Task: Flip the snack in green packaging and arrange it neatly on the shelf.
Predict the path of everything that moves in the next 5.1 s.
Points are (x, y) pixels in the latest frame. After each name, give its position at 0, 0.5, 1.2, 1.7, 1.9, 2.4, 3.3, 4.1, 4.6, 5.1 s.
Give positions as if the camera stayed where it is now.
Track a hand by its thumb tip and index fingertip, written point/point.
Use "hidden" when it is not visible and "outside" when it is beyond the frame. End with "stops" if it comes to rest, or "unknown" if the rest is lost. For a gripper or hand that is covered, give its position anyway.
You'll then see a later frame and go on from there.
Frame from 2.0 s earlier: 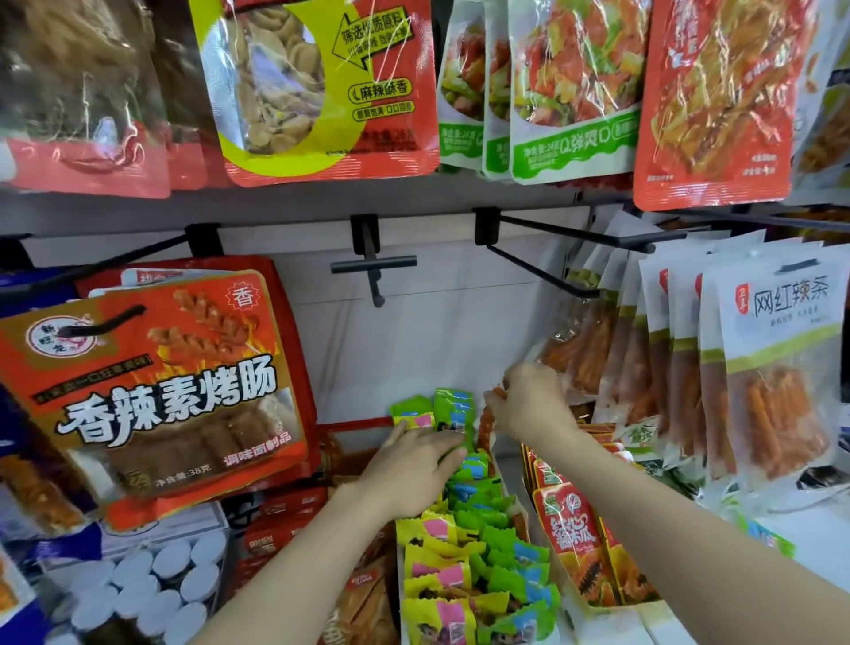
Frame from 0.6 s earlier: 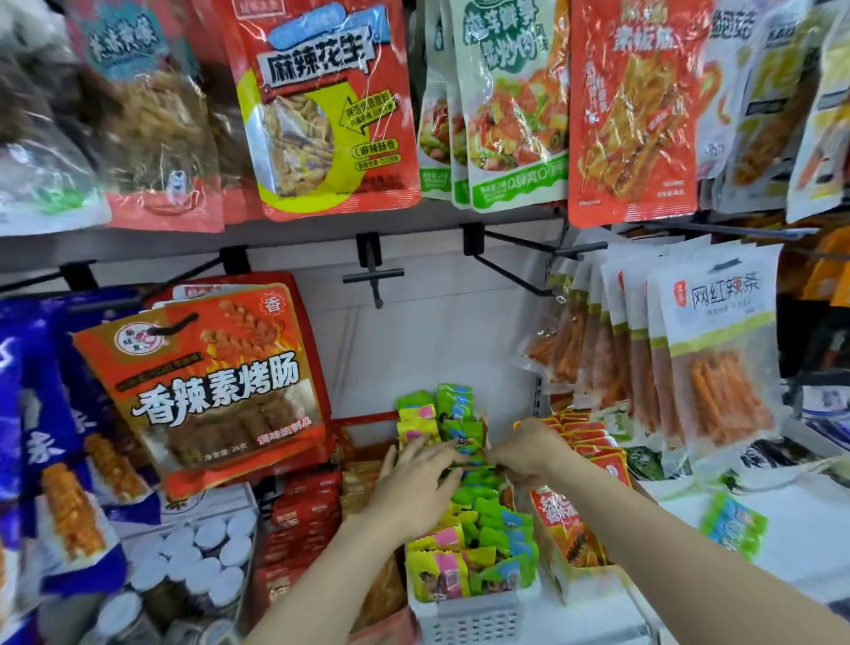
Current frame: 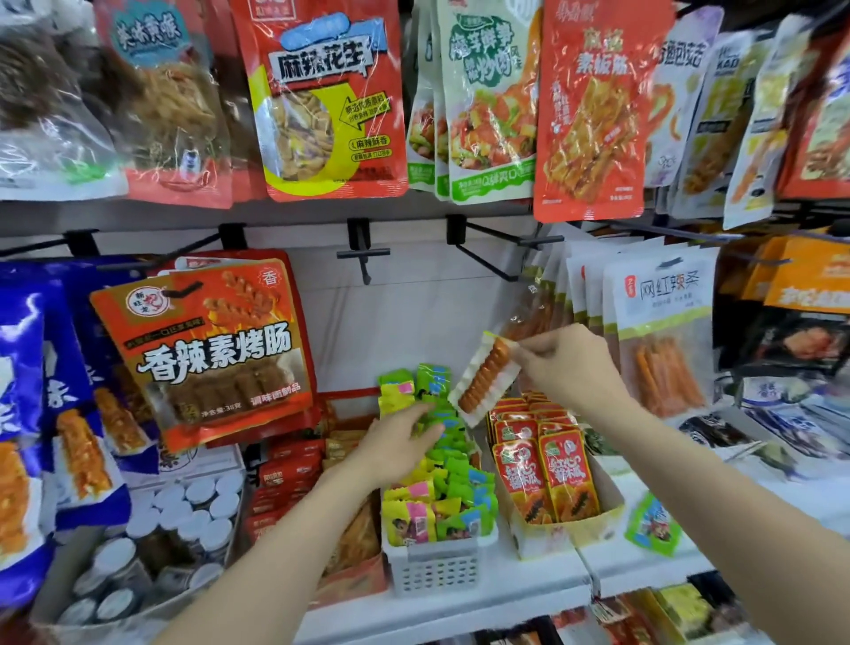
yellow-green sausage snack packet: (485, 378) (488, 430) (460, 472) (452, 477) (454, 473) (450, 471) (510, 393) hidden hidden hidden
left hand: (441, 424)/(436, 400) (444, 502)/(457, 473) (421, 578)/(444, 535) (396, 579)/(393, 542) (388, 577)/(385, 537) (367, 522)/(398, 512) (490, 448)/(472, 405) (455, 460)/(445, 419) (446, 458)/(434, 423) (454, 476)/(456, 440)
right hand: (508, 345)/(512, 357) (535, 349)/(527, 357) (492, 386)/(472, 389) (484, 398)/(472, 393) (487, 394)/(473, 387) (482, 417)/(468, 419) (545, 373)/(528, 346) (451, 414)/(473, 422) (462, 417)/(491, 448) (503, 410)/(517, 434)

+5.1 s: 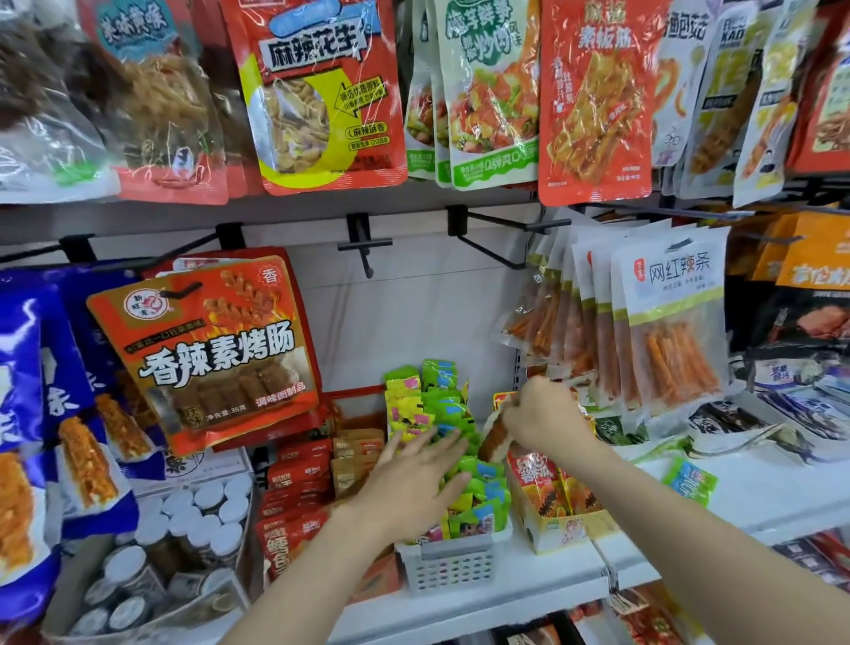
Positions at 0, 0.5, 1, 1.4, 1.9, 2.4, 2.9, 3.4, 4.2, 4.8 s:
yellow-green sausage snack packet: (495, 436) (567, 411) (507, 466) (481, 478) (469, 502) (480, 491) (513, 477) (507, 481) (511, 427) (499, 463)
left hand: (465, 470)/(465, 434) (471, 508)/(471, 457) (450, 550)/(476, 538) (389, 545)/(436, 522) (449, 599)/(463, 533) (451, 594)/(440, 528) (440, 556)/(482, 550) (439, 533)/(437, 499) (485, 499)/(489, 464) (476, 505)/(483, 470)
right hand: (512, 401)/(527, 425) (616, 348)/(614, 378) (555, 370)/(554, 385) (538, 388)/(527, 397) (521, 378)/(493, 384) (520, 413)/(517, 421) (536, 388)/(521, 387) (551, 435)/(547, 453) (525, 390)/(542, 403) (497, 443)/(507, 456)

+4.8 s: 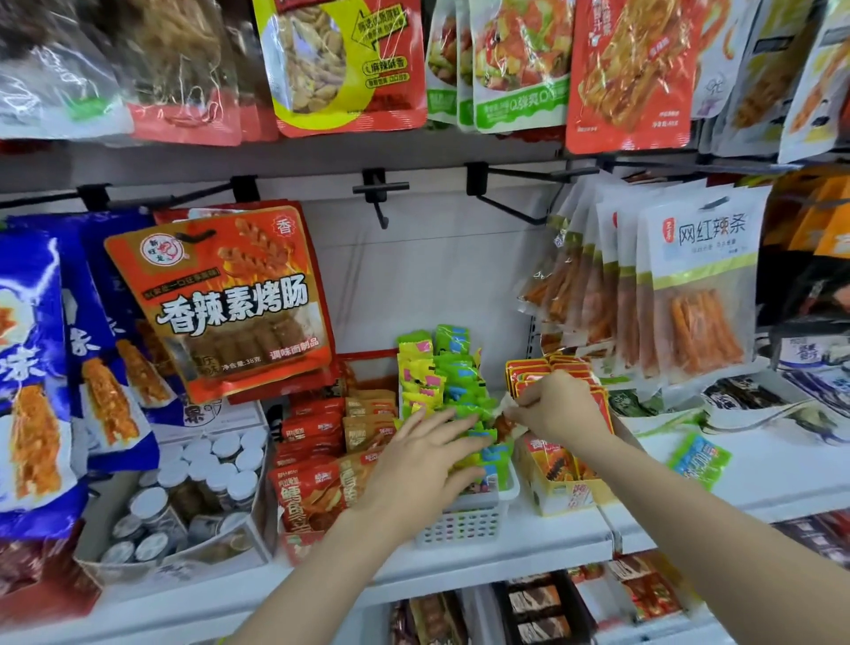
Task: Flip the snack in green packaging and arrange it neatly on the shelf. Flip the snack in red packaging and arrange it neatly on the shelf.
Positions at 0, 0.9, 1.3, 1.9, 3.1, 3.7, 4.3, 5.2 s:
red fish tofu packet: hidden (322, 492) (322, 492) (312, 495) (318, 467) (322, 461) (316, 455) (309, 482)
left hand: (484, 463)/(493, 431) (317, 532)/(315, 479) (293, 496)/(278, 448) (283, 495)/(273, 477) (268, 478)/(325, 483) (274, 509)/(288, 491) (279, 485)/(331, 494) (248, 493)/(241, 468)
right hand: (507, 406)/(517, 420) (446, 495)/(436, 449) (339, 480)/(330, 439) (311, 483)/(313, 474) (321, 414)/(316, 406) (327, 411)/(309, 421) (324, 412)/(303, 410) (312, 460)/(308, 445)

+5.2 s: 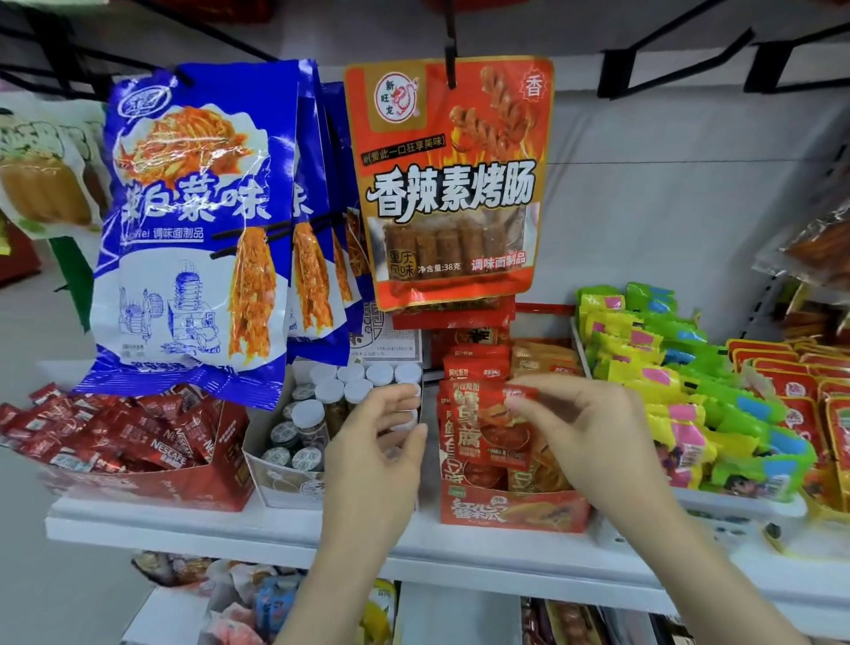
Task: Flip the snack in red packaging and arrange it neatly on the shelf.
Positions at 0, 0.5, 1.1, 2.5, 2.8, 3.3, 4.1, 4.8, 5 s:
red fish tofu packet: (486, 428) (469, 482) (471, 479) hidden hidden hidden hidden hidden hidden
red fish tofu packet: hidden (467, 433) (467, 436) (522, 400) (480, 361) (543, 375) (508, 365) (531, 386) (523, 369)
left hand: (422, 423)/(425, 390) (464, 470)/(483, 463) (477, 472)/(471, 462) (484, 445)/(485, 433) (465, 416)/(480, 403) (533, 468)/(475, 374) (494, 422)/(481, 391) (459, 417)/(461, 390) (435, 430)/(444, 405)
right hand: (505, 400)/(503, 380) (484, 436)/(485, 429) (491, 415)/(486, 406) (557, 323)/(563, 310) (567, 298)/(548, 323) (573, 321)/(556, 315) (557, 320)/(538, 317) (563, 345)/(548, 328) (555, 344)/(558, 324)

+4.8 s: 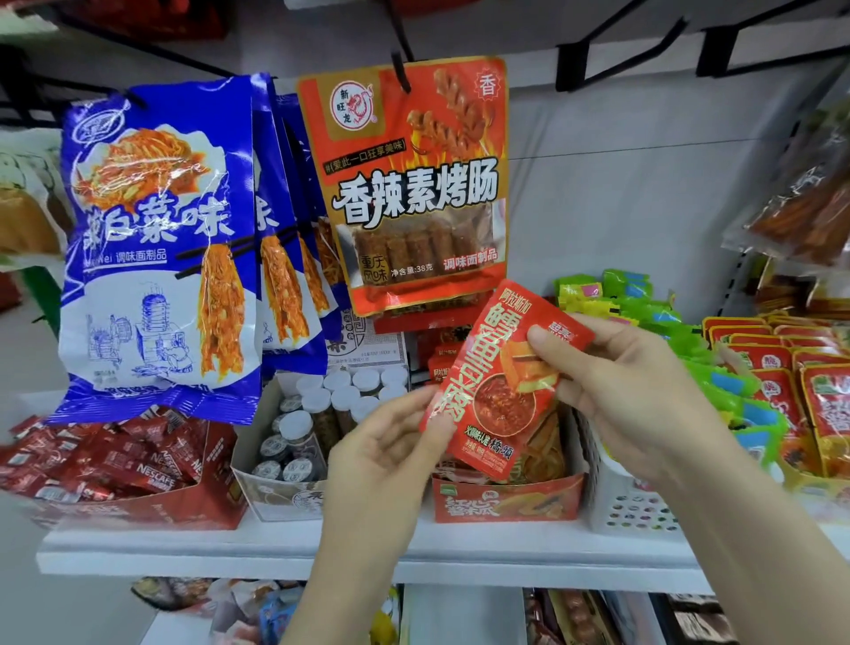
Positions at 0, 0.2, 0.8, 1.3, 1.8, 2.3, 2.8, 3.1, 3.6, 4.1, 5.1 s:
red fish tofu packet: hidden hidden hidden (441, 475) (458, 481) (458, 481) (458, 481) (458, 481) hidden hidden hidden
red fish tofu packet: (506, 379) (497, 363) (458, 468) hidden hidden hidden (502, 485) (502, 485) (479, 472) (473, 474) hidden
red fish tofu packet: hidden hidden hidden (453, 443) (453, 443) (462, 444) (459, 416) (459, 410) (482, 353) (510, 382) (480, 358)
left hand: (439, 416)/(440, 389) (420, 431)/(425, 405) (459, 481)/(463, 431) (458, 480)/(460, 463) (433, 428)/(438, 416) (424, 441)/(443, 430) (417, 385)/(424, 394) (441, 411)/(400, 377) (490, 468)/(482, 456) (467, 482)/(474, 467) (452, 400)/(455, 378)
right hand: (534, 336)/(520, 321) (527, 336)/(529, 316) (450, 431)/(453, 445) (474, 444)/(472, 423) (467, 451)/(461, 421) (476, 460)/(463, 415) (468, 399)/(468, 385) (470, 382)/(475, 378) (505, 321)/(512, 315) (512, 340)/(524, 341) (524, 312)/(521, 315)

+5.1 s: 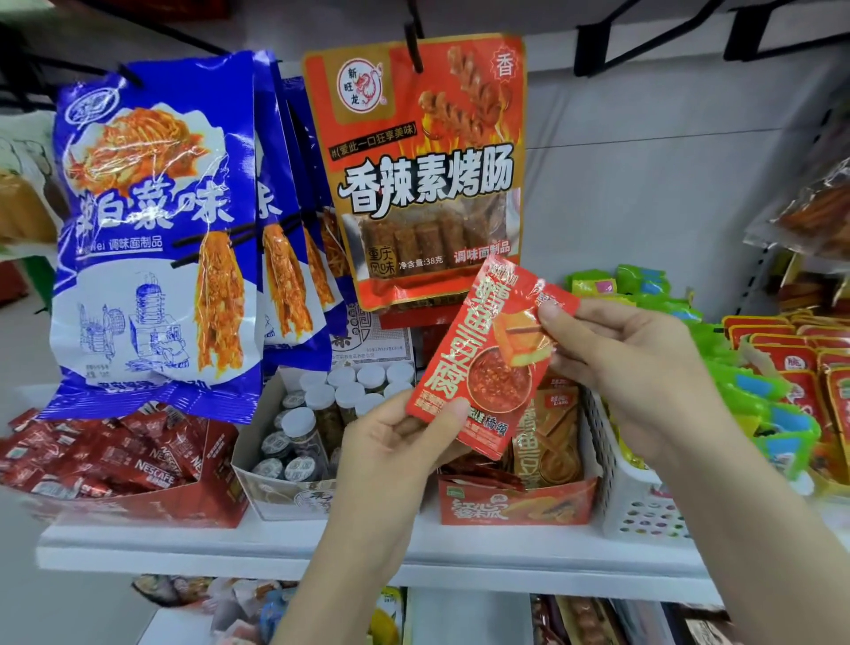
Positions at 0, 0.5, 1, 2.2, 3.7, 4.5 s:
red fish tofu packet: (493, 356) (520, 360) (495, 354) (460, 455) hidden hidden
red fish tofu packet: hidden hidden hidden hidden (462, 441) (473, 392)
left hand: (463, 401)/(467, 377) (537, 470)/(474, 353) (467, 402)/(471, 365) (473, 489)/(451, 440) (448, 441)/(436, 441) (453, 441)/(431, 390)
right hand: (541, 308)/(536, 311) (549, 308)/(532, 312) (535, 313)/(510, 321) (466, 443)/(453, 440) (472, 452)/(476, 406) (508, 352)/(507, 343)

